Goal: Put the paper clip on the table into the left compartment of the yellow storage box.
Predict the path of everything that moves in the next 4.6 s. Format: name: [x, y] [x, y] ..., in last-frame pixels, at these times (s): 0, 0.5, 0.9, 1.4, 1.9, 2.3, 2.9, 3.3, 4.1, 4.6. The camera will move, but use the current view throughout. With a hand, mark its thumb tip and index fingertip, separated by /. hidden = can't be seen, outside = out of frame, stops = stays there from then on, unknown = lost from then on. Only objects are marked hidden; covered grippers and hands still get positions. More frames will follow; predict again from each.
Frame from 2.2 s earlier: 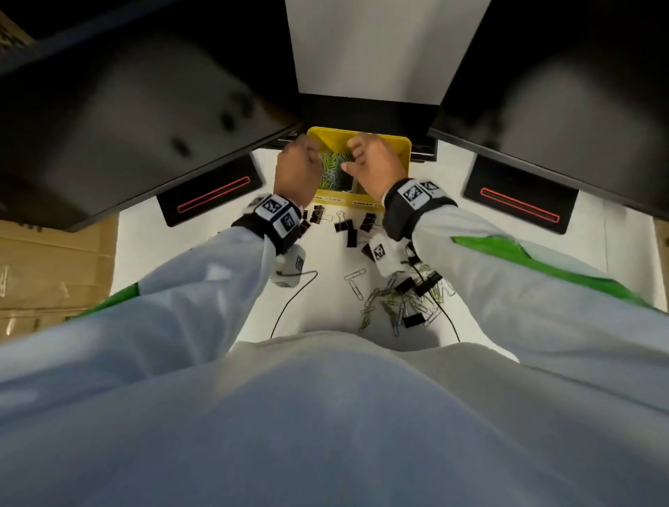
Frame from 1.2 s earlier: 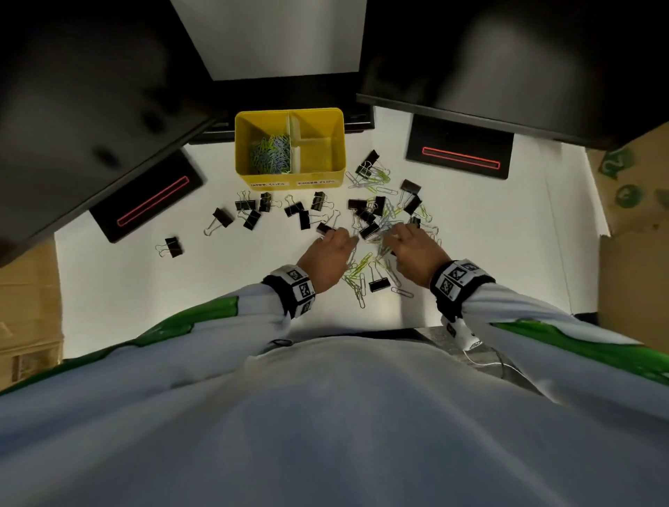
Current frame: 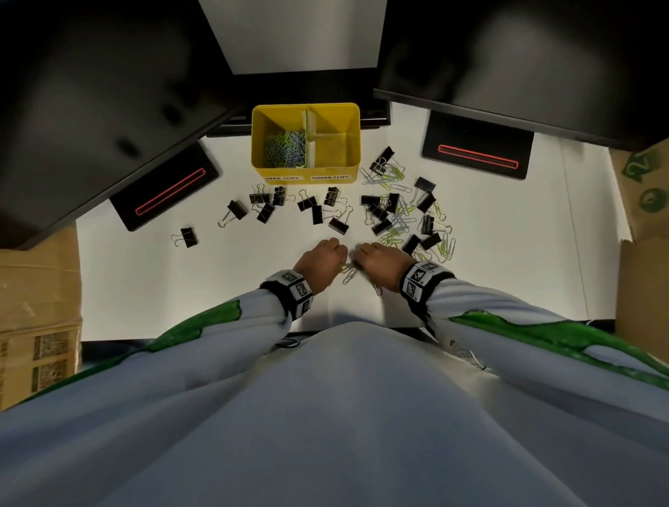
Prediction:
bunch of paper clips: [344, 261] [275, 229] [238, 132] hidden hidden hidden hidden hidden hidden hidden
bunch of paper clips: [358, 261] [327, 188] [287, 127] hidden hidden hidden hidden hidden hidden hidden
bunch of paper clips: hidden [353, 268] [353, 268] [353, 268] [358, 266] [352, 260] [343, 256] [324, 226] hidden hidden
bunch of paper clips: hidden hidden hidden [375, 283] [375, 283] [375, 283] [370, 254] [348, 219] hidden hidden
left hand: [335, 266]/[338, 260] [297, 229]/[297, 232] [258, 141]/[262, 132] [308, 278]/[316, 264] [352, 277]/[353, 264] [348, 265]/[346, 259] [336, 265]/[338, 260] [324, 233]/[320, 237] [312, 199]/[318, 199] [356, 228]/[379, 214]
right hand: [366, 264]/[355, 254] [322, 195]/[323, 196] [281, 134]/[288, 122] [392, 271]/[394, 267] [397, 271]/[400, 268] [376, 270]/[393, 247] [385, 266]/[379, 255] [362, 231]/[357, 232] [356, 177]/[352, 175] [392, 243]/[387, 232]

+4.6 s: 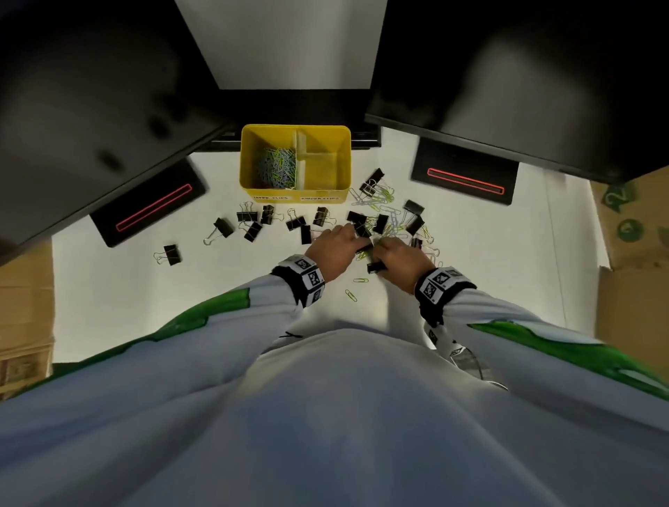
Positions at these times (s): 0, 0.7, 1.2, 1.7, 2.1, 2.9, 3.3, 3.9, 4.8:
bunch of yellow paper clips: hidden [362, 254] [361, 255] [365, 259] [281, 176] hidden hidden hidden hidden
bunch of paper clips: hidden [391, 237] [386, 245] [390, 224] [304, 157] hidden hidden hidden hidden
bunch of paper clips: hidden hidden hidden hidden hidden [382, 195] [382, 195] [382, 195] [387, 215]
left hand: [346, 251]/[369, 237] [334, 263]/[322, 248] [350, 263]/[348, 256] [355, 259]/[355, 257] [285, 176]/[282, 177] [350, 238]/[361, 230] [329, 246]/[336, 233] [362, 237]/[363, 228] [348, 226]/[355, 216]
right hand: [381, 267]/[376, 255] [396, 249]/[400, 227] [400, 251]/[393, 246] [390, 228]/[393, 230] [302, 163]/[303, 165] [402, 232]/[393, 227] [402, 231]/[402, 216] [408, 212]/[398, 197] [398, 213]/[392, 206]

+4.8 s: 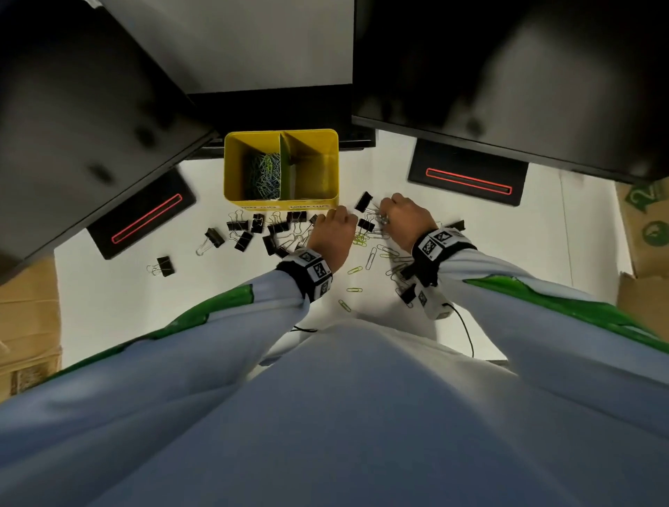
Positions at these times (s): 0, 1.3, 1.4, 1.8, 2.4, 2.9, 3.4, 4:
bunch of paper clips: [360, 238] [350, 248] [347, 253] [306, 267] [193, 191] hidden hidden hidden
bunch of paper clips: [382, 220] [390, 244] [388, 244] [378, 247] [260, 166] hidden hidden hidden
bunch of paper clips: hidden hidden hidden hidden hidden hidden [391, 273] [378, 263]
left hand: [338, 234]/[347, 223] [341, 249]/[344, 245] [340, 250]/[342, 248] [325, 243]/[323, 246] [225, 160]/[231, 161] [309, 250]/[313, 241] [319, 263]/[327, 244] [357, 241]/[350, 227]
right hand: [392, 220]/[386, 211] [399, 245]/[396, 241] [387, 248]/[395, 236] [378, 250]/[381, 242] [261, 184]/[258, 177] [350, 236]/[343, 232] [408, 282]/[400, 268] [385, 272]/[374, 265]

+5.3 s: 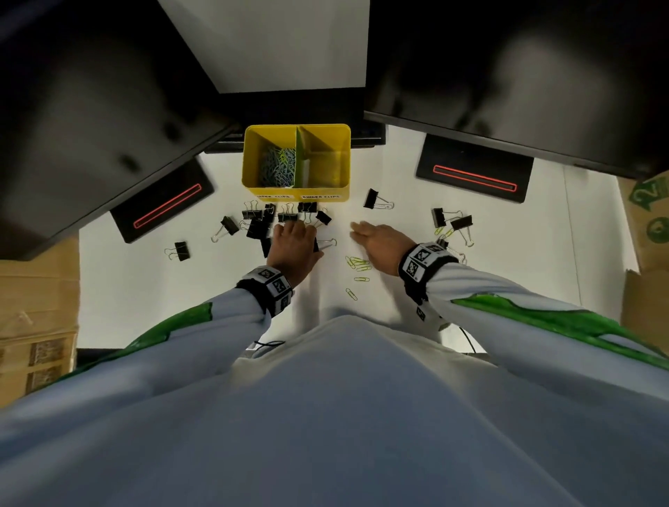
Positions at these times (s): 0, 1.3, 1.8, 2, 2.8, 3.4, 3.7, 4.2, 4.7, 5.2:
bunch of yellow paper clips: [358, 263] [333, 262] [251, 199] [217, 159] hidden hidden hidden hidden hidden hidden
bunch of paper clips: [355, 232] [365, 253] [328, 203] [274, 158] hidden hidden hidden hidden hidden hidden
bunch of yellow paper clips: hidden hidden hidden hidden [335, 274] [338, 273] [348, 273] [355, 273] [306, 209] [269, 169]
bunch of silver paper clips: hidden hidden hidden hidden [376, 302] [378, 261] [384, 267] [375, 266] [324, 203] [290, 168]
left hand: [321, 253]/[310, 236] [336, 262]/[333, 268] [285, 200]/[284, 197] [242, 157]/[245, 154] [326, 302]/[329, 292] [325, 274]/[329, 266] [341, 278]/[340, 272] [351, 274]/[347, 271] [307, 216]/[305, 218] [271, 185]/[272, 178]
right hand: [375, 249]/[352, 230] [373, 254]/[371, 249] [337, 208]/[335, 212] [282, 161]/[275, 163] [376, 307]/[379, 298] [383, 268]/[377, 251] [394, 268]/[392, 263] [390, 265]/[379, 258] [329, 207]/[326, 211] [293, 182]/[286, 171]

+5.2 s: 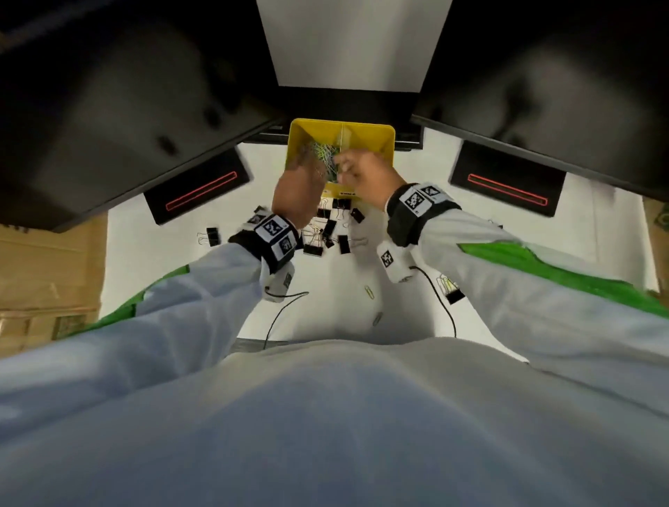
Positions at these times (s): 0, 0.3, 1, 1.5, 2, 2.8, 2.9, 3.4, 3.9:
yellow paper clip: [369, 293] [369, 293] [355, 244] [314, 158] hidden hidden hidden hidden hidden
yellow paper clip: [377, 319] [377, 319] [369, 277] [337, 159] hidden hidden hidden hidden hidden
bunch of yellow paper clips: hidden hidden hidden hidden [447, 284] [452, 271] [445, 266] [455, 269] [458, 275]
black binder clip: hidden hidden [480, 279] [480, 279] [480, 279] [509, 277] [512, 280] [524, 277] [524, 277]
black binder clip: hidden hidden hidden hidden [461, 270] [461, 270] [461, 270] [458, 267] [409, 248]
left hand: [317, 178]/[318, 171] [360, 291]/[369, 280] [353, 252]/[352, 254] [300, 164]/[309, 152] [440, 282]/[437, 273] [453, 261]/[446, 259] [443, 257]/[438, 257] [459, 269]/[448, 264] [458, 297]/[451, 273]
right hand: [341, 177]/[334, 166] [405, 267]/[397, 259] [370, 286]/[374, 289] [343, 173]/[333, 159] [489, 260]/[478, 257] [510, 288]/[514, 274] [517, 290]/[521, 271] [489, 279]/[497, 271] [478, 293]/[491, 276]

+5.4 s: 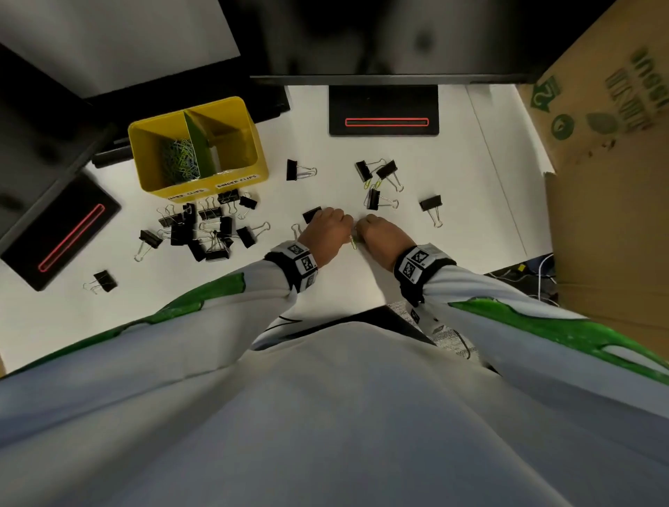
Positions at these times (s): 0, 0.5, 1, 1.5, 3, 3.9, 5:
bunch of paper clips: [359, 232] [360, 219] [177, 142] hidden hidden hidden hidden
bunch of yellow paper clips: [348, 228] [325, 212] [161, 148] hidden hidden hidden hidden
left hand: [337, 255]/[339, 243] [327, 217]/[322, 219] [149, 152]/[156, 148] [239, 173]/[248, 162] [341, 255]/[340, 244] [359, 187]/[362, 180] [348, 232]/[348, 228]
right hand: [367, 237]/[364, 235] [363, 232]/[361, 232] [173, 149]/[166, 147] [284, 172]/[274, 167] [384, 189]/[375, 181] [367, 248]/[369, 229] [410, 195]/[408, 186]

